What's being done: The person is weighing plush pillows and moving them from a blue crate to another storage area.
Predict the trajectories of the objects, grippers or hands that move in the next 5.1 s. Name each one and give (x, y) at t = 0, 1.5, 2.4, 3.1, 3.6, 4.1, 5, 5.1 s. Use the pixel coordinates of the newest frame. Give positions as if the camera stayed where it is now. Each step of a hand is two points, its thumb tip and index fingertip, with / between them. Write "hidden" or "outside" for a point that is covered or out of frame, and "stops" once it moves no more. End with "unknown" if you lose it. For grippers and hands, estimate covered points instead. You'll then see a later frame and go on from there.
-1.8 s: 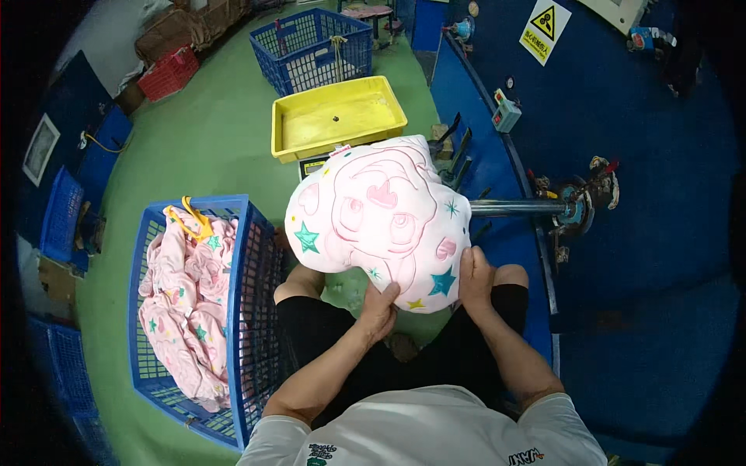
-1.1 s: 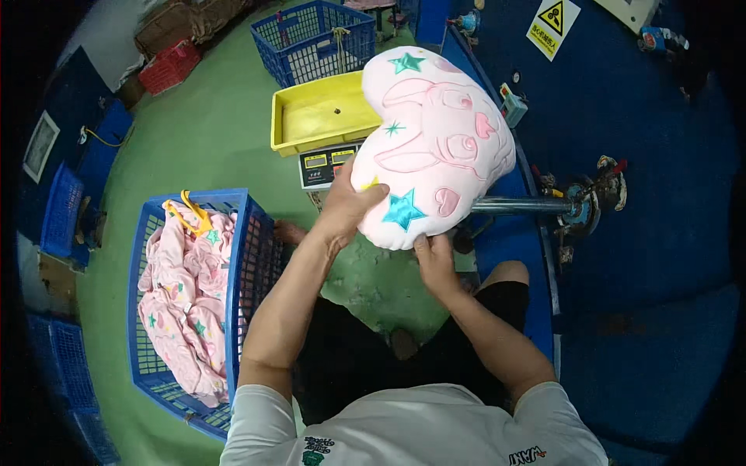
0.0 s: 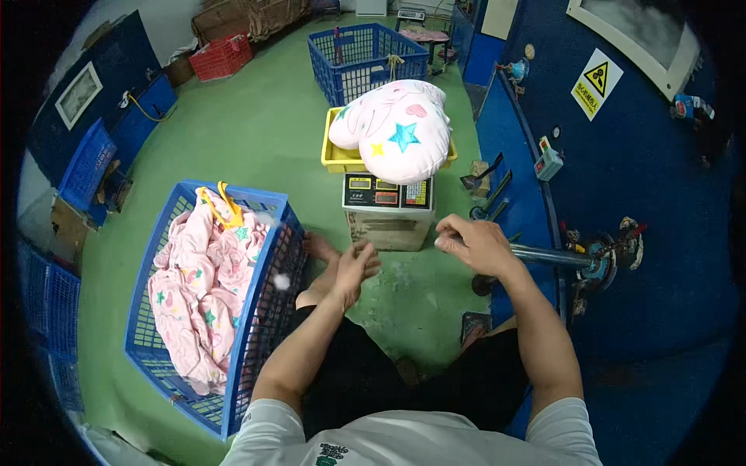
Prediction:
pink embroidered plush pillow: (395, 126) (293, 354) (301, 349) (296, 359) stops
clump of white stuffing: hidden hidden hidden hidden (403, 357) (396, 364) (383, 376) (377, 379)
left hand: (370, 245)/(369, 244) (289, 307)/(276, 277) (294, 328)/(265, 299) (326, 336)/(312, 297) (309, 322)/(298, 291) (313, 322)/(305, 291) stops
right hand: (442, 241)/(448, 232) (326, 368)/(337, 345) (367, 367)/(361, 363) (357, 389)/(358, 390) (378, 369)/(373, 363) (348, 363)/(341, 350) (366, 359)/(360, 348) (359, 362)/(355, 357)

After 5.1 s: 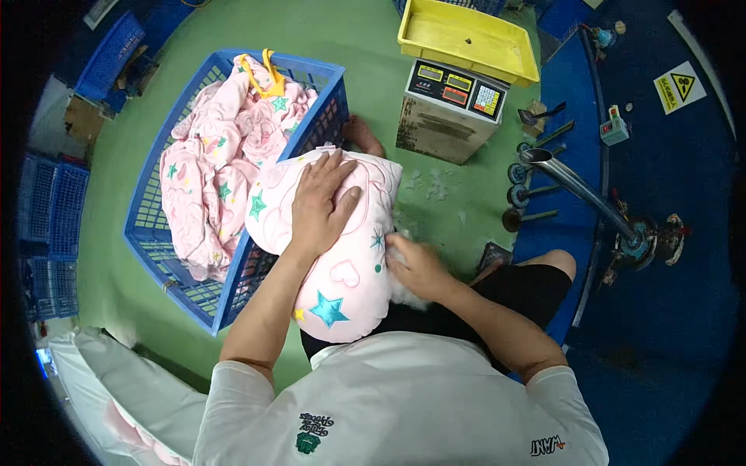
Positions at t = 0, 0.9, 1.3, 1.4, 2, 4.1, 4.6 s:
pink embroidered plush pillow: (332, 239) (324, 247) (331, 232) (327, 237) (113, 257) hidden hidden
pink embroidered plush pillow: hidden hidden hidden hidden hidden (188, 205) (446, 173)
clump of white stuffing: (407, 285) (357, 239) (334, 217) (331, 223) (431, 199) hidden hidden
left hand: (355, 196)/(352, 166) (255, 240)/(271, 226) (300, 257)/(318, 250) (303, 263)/(316, 255) (123, 299)/(123, 290) (162, 145)/(175, 143) (414, 87)/(433, 94)
right hand: (392, 262)/(389, 255) (332, 219)/(340, 220) (328, 237)/(337, 238) (327, 238)/(336, 239) (433, 165)/(442, 121) (514, 225)/(515, 225) (436, 202)/(435, 193)

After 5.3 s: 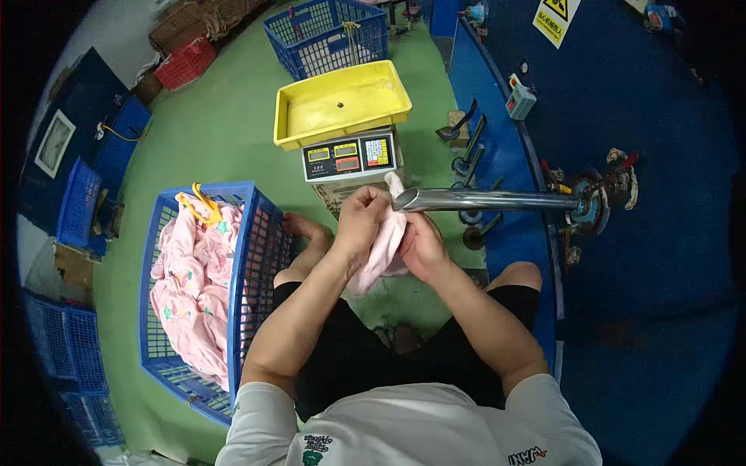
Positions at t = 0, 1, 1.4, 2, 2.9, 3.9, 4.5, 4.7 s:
pink embroidered plush pillow: (382, 239) (390, 241) (479, 240) (442, 171) (430, 194) (417, 188) (405, 187) (403, 189)
left hand: (386, 199)/(390, 204) (428, 179)/(420, 184) (395, 187)/(383, 172) (389, 197)/(377, 179) (366, 194)/(342, 162) (350, 198)/(322, 165) (342, 209)/(319, 188) (349, 201)/(349, 191)
right hand: (404, 213)/(390, 205) (407, 230)/(401, 227) (556, 226)/(555, 221) (511, 139)/(514, 148) (490, 153)/(499, 154) (486, 148)/(495, 152) (472, 146)/(486, 144) (463, 145)/(479, 146)

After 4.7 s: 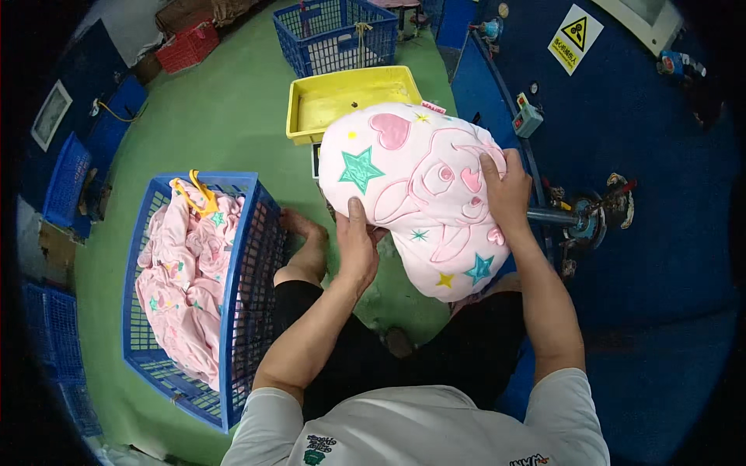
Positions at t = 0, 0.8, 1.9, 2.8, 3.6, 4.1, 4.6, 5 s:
pink embroidered plush pillow: (422, 195) (439, 157) (446, 170) (404, 219) (402, 224) (399, 160) (409, 135) (347, 115)
left hand: (369, 202)/(365, 191) (418, 166)/(411, 166) (431, 213)/(415, 196) (421, 321)/(422, 296) (435, 295)/(433, 283) (381, 223)/(366, 195) (360, 174)/(338, 139) (309, 152)/(289, 130)
right hand: (483, 159)/(495, 161) (495, 158)/(503, 169) (507, 165)/(513, 176) (439, 195)/(463, 188) (424, 201)/(452, 196) (446, 176)/(466, 190) (444, 175)/(463, 196) (429, 205)/(446, 193)

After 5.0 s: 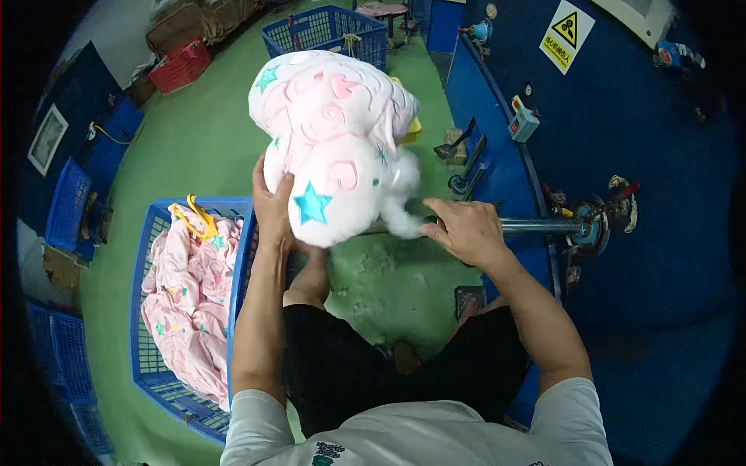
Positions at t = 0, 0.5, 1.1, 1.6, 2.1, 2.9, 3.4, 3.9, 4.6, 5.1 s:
pink embroidered plush pillow: (333, 140) (343, 108) (332, 112) (330, 113) (306, 249) (387, 212) (392, 235) (393, 195) (372, 159) (331, 110)
left hand: (299, 179)/(279, 156) (315, 152)/(309, 157) (363, 290)/(359, 283) (310, 137)/(309, 136) (289, 275)/(309, 266) (370, 222)/(399, 222) (408, 288)/(403, 273) (379, 243)/(371, 224) (321, 197)/(312, 175) (310, 136)/(307, 141)
right hand: (424, 226)/(441, 212) (426, 224)/(439, 208) (430, 175)/(430, 172) (382, 108)/(391, 115) (391, 263)/(395, 255) (440, 247)/(453, 248) (476, 255)/(486, 264) (440, 246)/(453, 257) (403, 237)/(427, 228) (397, 235)/(416, 228)

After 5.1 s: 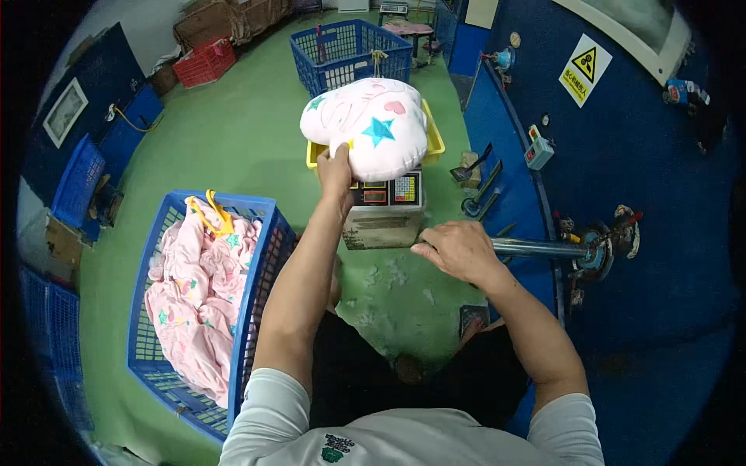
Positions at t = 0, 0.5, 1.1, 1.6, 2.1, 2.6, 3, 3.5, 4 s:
pink embroidered plush pillow: (368, 123) (373, 124) (373, 124) (332, 189) (287, 323) (294, 329) (287, 329) (282, 326) (290, 353)
left hand: (345, 146)/(339, 150) (369, 286)/(367, 282) (332, 159)/(324, 153) (275, 211)/(280, 205) (293, 327)/(288, 300) (294, 326)/(291, 319) (239, 324)/(238, 314) (265, 326)/(278, 309) (252, 318)/(268, 302)
right hand: (421, 248)/(439, 243) (425, 245)/(433, 240) (450, 115)/(451, 121) (375, 208)/(386, 186) (318, 360)/(317, 363) (354, 361)/(358, 357) (295, 330)/(288, 291) (283, 327)/(275, 289) (277, 360)/(287, 361)

